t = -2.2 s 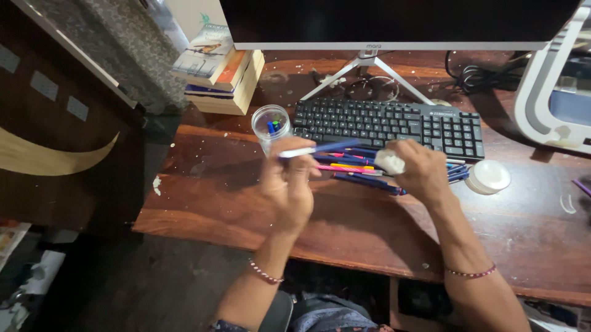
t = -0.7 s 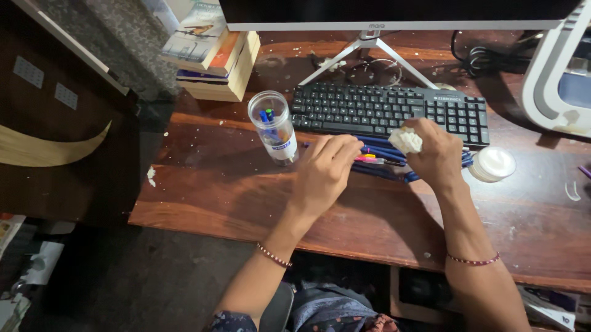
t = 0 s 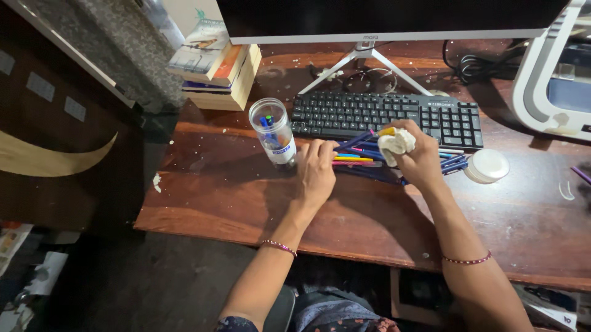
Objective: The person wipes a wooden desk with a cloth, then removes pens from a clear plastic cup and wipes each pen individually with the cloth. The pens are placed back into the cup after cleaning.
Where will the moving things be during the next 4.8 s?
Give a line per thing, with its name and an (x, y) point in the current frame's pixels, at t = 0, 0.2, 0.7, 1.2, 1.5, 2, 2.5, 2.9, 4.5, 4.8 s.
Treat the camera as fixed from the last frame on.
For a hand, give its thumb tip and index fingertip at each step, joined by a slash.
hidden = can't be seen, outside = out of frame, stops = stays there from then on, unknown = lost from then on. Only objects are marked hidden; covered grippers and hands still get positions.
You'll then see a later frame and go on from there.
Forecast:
white and yellow cloth: (395, 144) (388, 145) (411, 134) (378, 158) (365, 175) (374, 171) (372, 176) (374, 162) (418, 133) (422, 134)
blue pen with pink top: (354, 142) (367, 152) (390, 164) (364, 148) (358, 166) (364, 166) (344, 163) (238, 115) (280, 123) (280, 123)
left hand: (332, 156)/(335, 148) (350, 173)/(355, 162) (375, 180)/(372, 184) (341, 155)/(341, 140) (350, 158)/(349, 156) (355, 166)/(358, 157) (328, 159)/(326, 151) (228, 115)/(213, 111) outside (434, 189)/(431, 179)
right hand: (390, 145)/(388, 128) (376, 149)/(378, 129) (407, 126)/(399, 128) (373, 161)/(366, 150) (363, 180)/(360, 171) (367, 175)/(371, 165) (363, 174)/(365, 162) (376, 161)/(372, 149) (415, 129)/(420, 124) (413, 130)/(423, 125)

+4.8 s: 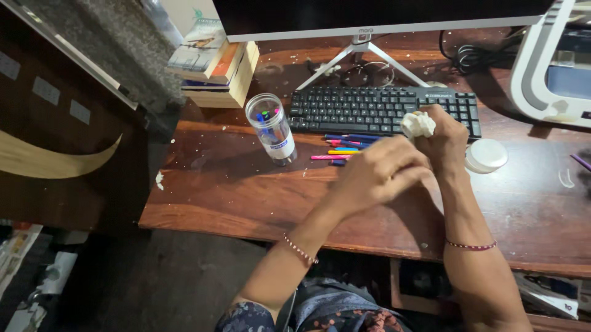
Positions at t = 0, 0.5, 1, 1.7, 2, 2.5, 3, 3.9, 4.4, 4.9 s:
white and yellow cloth: (417, 124) (415, 127) (379, 153) (368, 162) (369, 156) (368, 163) (366, 168) (386, 140) (386, 140) (417, 126)
dark blue pen: hidden (391, 164) (374, 160) (366, 150) (355, 136) (356, 147) (353, 150) (231, 94) hidden hidden
left hand: (426, 177)/(424, 167) (375, 177)/(387, 170) (369, 143)/(368, 127) (364, 149)/(361, 145) (335, 131)/(337, 128) (354, 143)/(357, 135) (347, 149)/(345, 143) (210, 97)/(201, 89) (265, 102)/(258, 100) (321, 132)/(321, 121)
right hand: (408, 121)/(419, 115) (411, 124)/(416, 115) (369, 152)/(365, 122) (362, 159)/(366, 147) (367, 154)/(362, 128) (368, 169)/(366, 147) (363, 164)/(360, 145) (388, 140)/(386, 126) (387, 143)/(386, 127) (412, 120)/(419, 111)

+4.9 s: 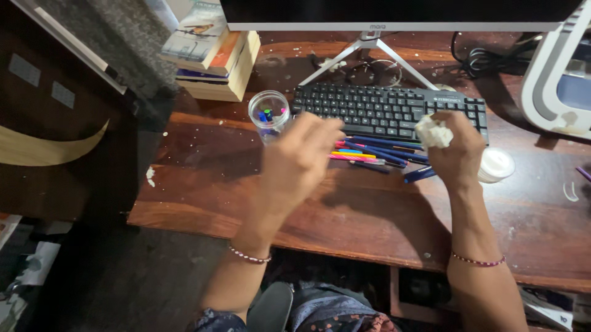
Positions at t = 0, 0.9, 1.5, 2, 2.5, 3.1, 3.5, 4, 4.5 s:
white and yellow cloth: (433, 133) (441, 127) (462, 122) (461, 123) (471, 120) (437, 131) (398, 148) (411, 142) (428, 126)
dark blue pen: hidden (382, 149) (426, 143) (455, 124) (443, 145) (428, 116) (389, 125) (397, 125) (388, 143)
left hand: (337, 140)/(337, 128) (370, 158)/(378, 145) (422, 148)/(417, 141) (431, 148)/(428, 152) (436, 160)/(431, 162) (394, 108)/(400, 106) (386, 106)/(380, 108) (395, 114)/(402, 109) (392, 108)/(400, 123)
right hand: (428, 126)/(436, 118) (435, 122)/(443, 113) (445, 117)/(456, 104) (453, 120)/(453, 116) (468, 113)/(465, 110) (429, 127)/(424, 129) (391, 150)/(392, 136) (404, 136)/(407, 120) (414, 124)/(415, 115)

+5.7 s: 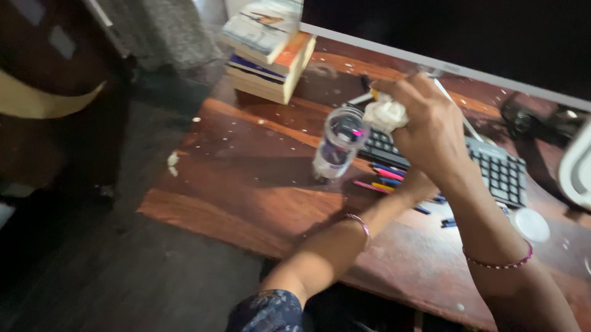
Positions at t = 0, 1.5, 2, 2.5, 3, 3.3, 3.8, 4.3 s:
white and yellow cloth: (385, 113) (542, 236) (509, 131) (482, 140) (462, 143) (480, 139) (472, 141) (475, 141)
dark blue pen: hidden (505, 195) (480, 162) (482, 139) (468, 127) (474, 139) (472, 136) (478, 129)
left hand: (461, 164)/(457, 160) (479, 219)/(473, 212) (469, 180)/(463, 184) (458, 167)/(454, 164) (440, 153)/(445, 170) (453, 162)/(453, 174) (447, 162)/(451, 178) (445, 164)/(449, 165)
right hand: (402, 117)/(379, 85) (545, 228)/(549, 214) (510, 123)/(497, 126) (481, 133)/(475, 132) (451, 140)/(454, 132) (476, 139)/(469, 131) (462, 140)/(461, 133) (469, 138)/(470, 128)

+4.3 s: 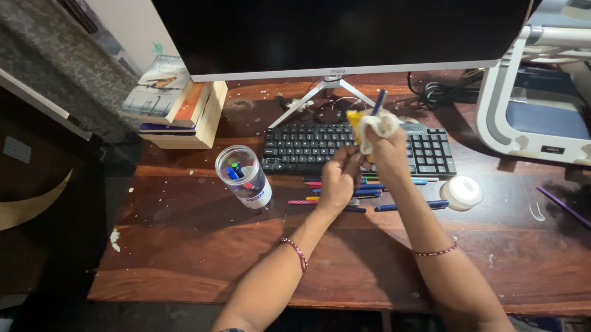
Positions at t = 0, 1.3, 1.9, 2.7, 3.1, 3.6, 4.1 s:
white and yellow cloth: (374, 128) (386, 125) (410, 114) (392, 123) (360, 137) (397, 118) (369, 131)
dark blue pen: (373, 116) (380, 122) (385, 147) (383, 128) (362, 118) (379, 140) (361, 118)
left hand: (359, 156)/(364, 156) (365, 157)/(368, 163) (378, 168)/(372, 167) (368, 156)/(371, 165) (350, 151)/(358, 159) (372, 159)/(367, 163) (352, 148)/(362, 156)
right hand: (367, 127)/(365, 118) (375, 126)/(374, 118) (407, 107)/(405, 102) (384, 116)/(385, 110) (353, 141)/(353, 130) (391, 114)/(394, 100) (364, 130)/(360, 118)

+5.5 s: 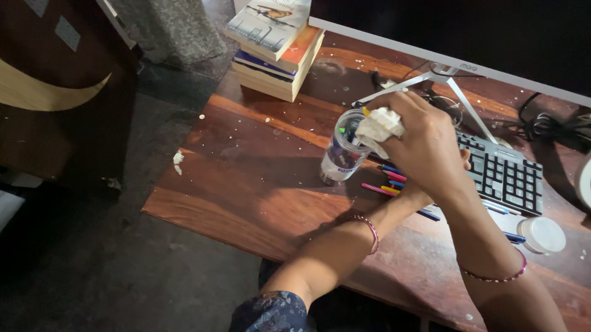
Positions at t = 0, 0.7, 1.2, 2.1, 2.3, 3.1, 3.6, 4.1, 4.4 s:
white and yellow cloth: (380, 127) (537, 180) (590, 187) (512, 186) (524, 188) (482, 188) (449, 195) (486, 185) (501, 185)
blue pen with light blue top: hidden (489, 232) (506, 191) (512, 176) (512, 185) (480, 172) (448, 165) (466, 159) (486, 178)
left hand: (465, 164)/(463, 162) (475, 222)/(467, 212) (466, 194)/(464, 186) (481, 199)/(476, 195) (483, 203)/(478, 200) (472, 165)/(475, 162) (453, 147)/(459, 155) (466, 167)/(471, 176) (477, 188)/(471, 196)
right hand: (377, 133)/(376, 105) (536, 174)/(545, 168) (583, 172)/outside (520, 176)/(502, 163) (538, 176)/(522, 168) (475, 183)/(473, 178) (443, 195)/(440, 183) (476, 179)/(472, 172) (490, 179)/(491, 167)

